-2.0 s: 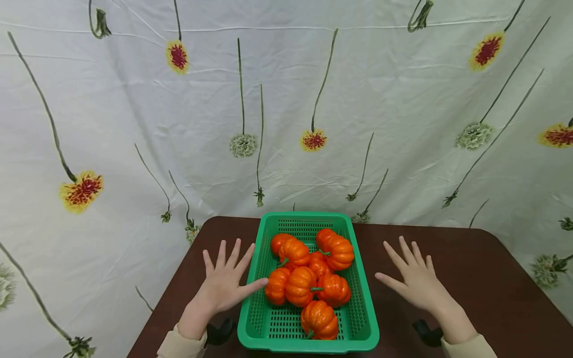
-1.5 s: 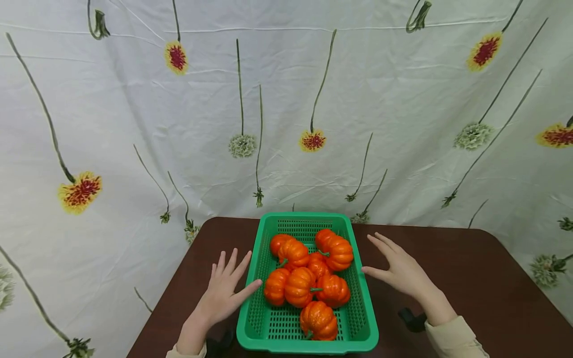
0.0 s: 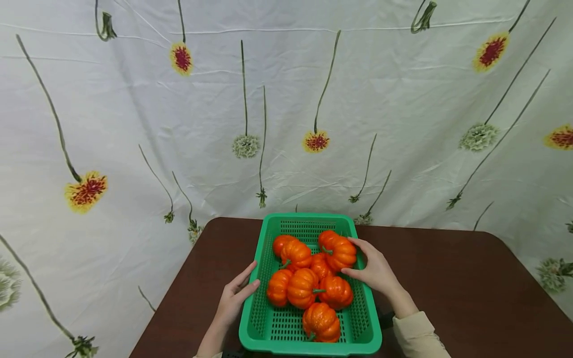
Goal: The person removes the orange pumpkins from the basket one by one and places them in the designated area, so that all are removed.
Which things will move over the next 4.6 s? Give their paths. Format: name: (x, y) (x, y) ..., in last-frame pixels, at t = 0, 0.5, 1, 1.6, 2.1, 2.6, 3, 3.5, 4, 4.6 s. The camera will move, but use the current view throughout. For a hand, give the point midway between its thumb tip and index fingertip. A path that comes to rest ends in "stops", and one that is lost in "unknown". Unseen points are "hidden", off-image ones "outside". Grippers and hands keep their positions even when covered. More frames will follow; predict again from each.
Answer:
small orange pumpkin: (341, 254) (346, 251) (369, 246) (384, 252) (378, 260) stops
right hand: (332, 253) (343, 252) (367, 249) (378, 255) (372, 263) (371, 266) (374, 264) (370, 252) (335, 267) (318, 284)

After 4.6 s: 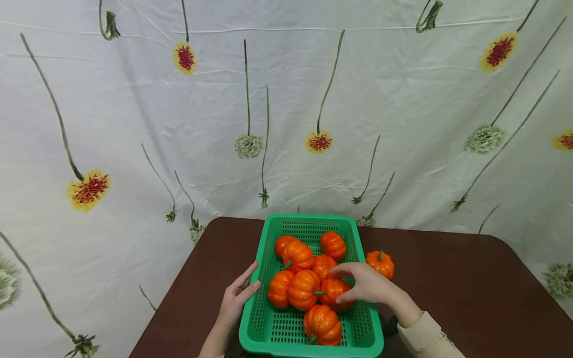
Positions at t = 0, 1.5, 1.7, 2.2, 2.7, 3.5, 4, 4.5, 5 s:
small orange pumpkin: (338, 294) (359, 271) (374, 262) (406, 254) (416, 261) (417, 268) stops
right hand: (320, 286) (360, 265) (377, 258) (407, 254) (412, 258) (407, 267) (404, 269) (408, 270) (394, 255)

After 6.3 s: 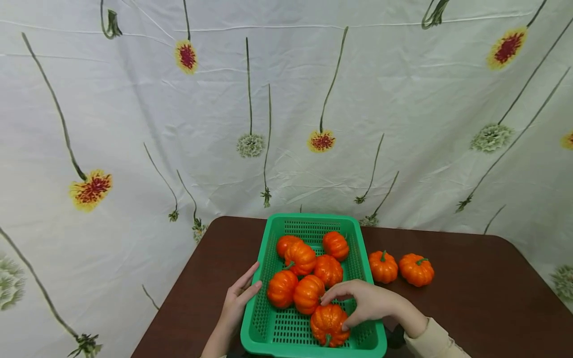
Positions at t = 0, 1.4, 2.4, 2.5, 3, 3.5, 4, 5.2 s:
small orange pumpkin: (330, 325) (331, 313) (380, 260) (386, 259) (428, 251) (455, 262) (458, 271) (451, 275)
right hand: (320, 315) (328, 301) (383, 261) (389, 260) (429, 259) (453, 268) (456, 276) (457, 269)

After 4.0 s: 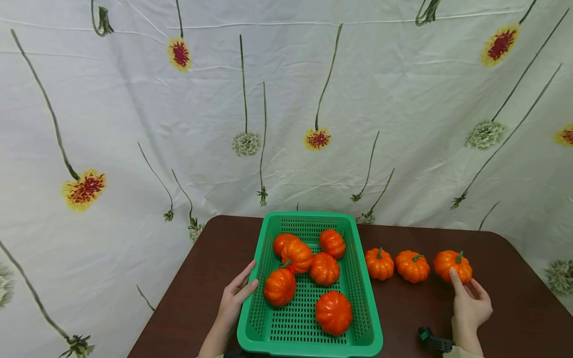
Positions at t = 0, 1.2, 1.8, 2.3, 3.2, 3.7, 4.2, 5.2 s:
right hand: (451, 272) (452, 265) (429, 252) (361, 257) (317, 300) (315, 299) (318, 303) (320, 309)

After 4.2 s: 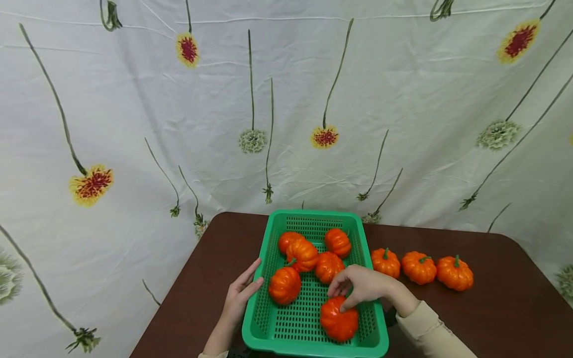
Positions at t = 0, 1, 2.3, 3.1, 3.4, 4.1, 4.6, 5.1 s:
small orange pumpkin: (339, 319) (342, 323) (365, 275) (401, 275) (401, 280) (396, 289) (396, 295) (394, 296)
right hand: (323, 303) (325, 309) (366, 270) (403, 275) (402, 278) (393, 286) (391, 293) (390, 294)

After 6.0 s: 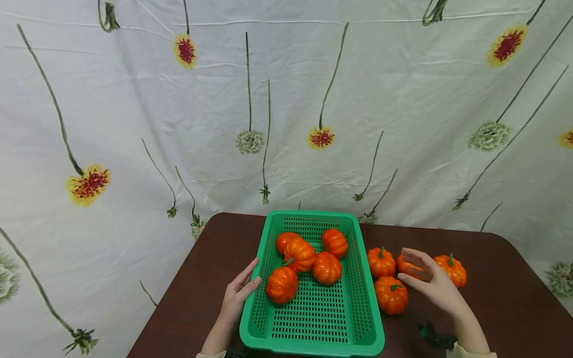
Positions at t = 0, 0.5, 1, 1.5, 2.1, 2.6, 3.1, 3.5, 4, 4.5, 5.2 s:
small orange pumpkin: (299, 255) (299, 255) (299, 255) (299, 255) (299, 255) (289, 274) (289, 274) (289, 276) (288, 279) (290, 280) (302, 261)
right hand: (389, 260) (353, 232) (309, 228) (291, 235) (287, 248) (287, 261) (282, 264) (277, 269) (276, 276) (278, 273) (294, 253)

